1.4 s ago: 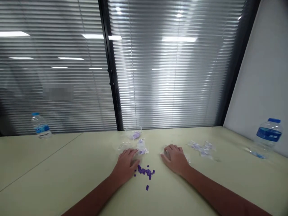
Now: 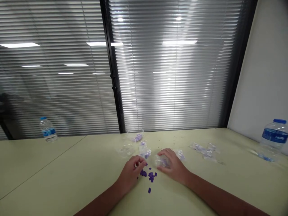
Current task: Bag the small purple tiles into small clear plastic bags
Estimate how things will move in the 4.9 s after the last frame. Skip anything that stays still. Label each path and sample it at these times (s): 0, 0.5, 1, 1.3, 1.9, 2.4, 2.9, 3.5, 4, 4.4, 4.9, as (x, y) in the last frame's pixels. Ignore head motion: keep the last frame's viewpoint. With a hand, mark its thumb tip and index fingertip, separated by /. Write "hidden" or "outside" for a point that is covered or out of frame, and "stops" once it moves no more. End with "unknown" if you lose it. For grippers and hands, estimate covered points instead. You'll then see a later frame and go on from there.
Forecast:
small clear plastic bag: (161, 161) (158, 169) (159, 170) hidden hidden hidden (167, 162) (166, 163) stops
left hand: (146, 161)/(144, 168) (150, 164)/(149, 173) (154, 176)/(157, 174) (141, 159)/(143, 152) (136, 158)/(136, 155) (136, 154)/(137, 156) (137, 154)/(136, 158) (136, 155)/(135, 158) (134, 157)/(135, 159) (142, 163)/(142, 164) (149, 178)/(149, 174)
right hand: (158, 168)/(158, 158) (153, 180)/(152, 163) (153, 178)/(151, 163) (165, 157)/(164, 147) (163, 158)/(166, 154) (167, 165)/(160, 159) (163, 162)/(162, 158) (167, 167)/(158, 159) (161, 165)/(160, 159) (167, 165)/(159, 160) (167, 167)/(159, 159)

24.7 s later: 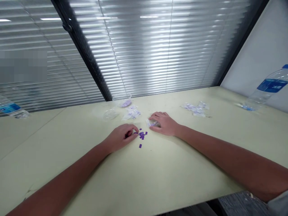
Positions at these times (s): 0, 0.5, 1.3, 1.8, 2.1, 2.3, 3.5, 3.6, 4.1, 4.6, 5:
small clear plastic bag: (153, 123) (156, 116) (155, 119) (155, 121) (156, 122) (154, 121) (151, 129) (152, 126) (160, 117) (162, 115) (154, 131)
left hand: (137, 134)/(137, 134) (137, 134)/(139, 126) (138, 135)/(139, 128) (139, 138)/(141, 136) (143, 144)/(145, 134) (142, 139)/(143, 136) (137, 129)/(141, 137) (138, 131)/(141, 134) (140, 133)/(138, 138) (139, 133)/(138, 137) (137, 130)/(139, 127)
right hand: (150, 127)/(149, 121) (159, 115)/(161, 107) (155, 122)/(156, 117) (153, 126)/(153, 115) (151, 127)/(152, 117) (150, 126)/(152, 118) (146, 137)/(144, 126) (147, 132)/(145, 123) (163, 108)/(154, 113) (162, 104)/(154, 112) (154, 119)/(152, 118)

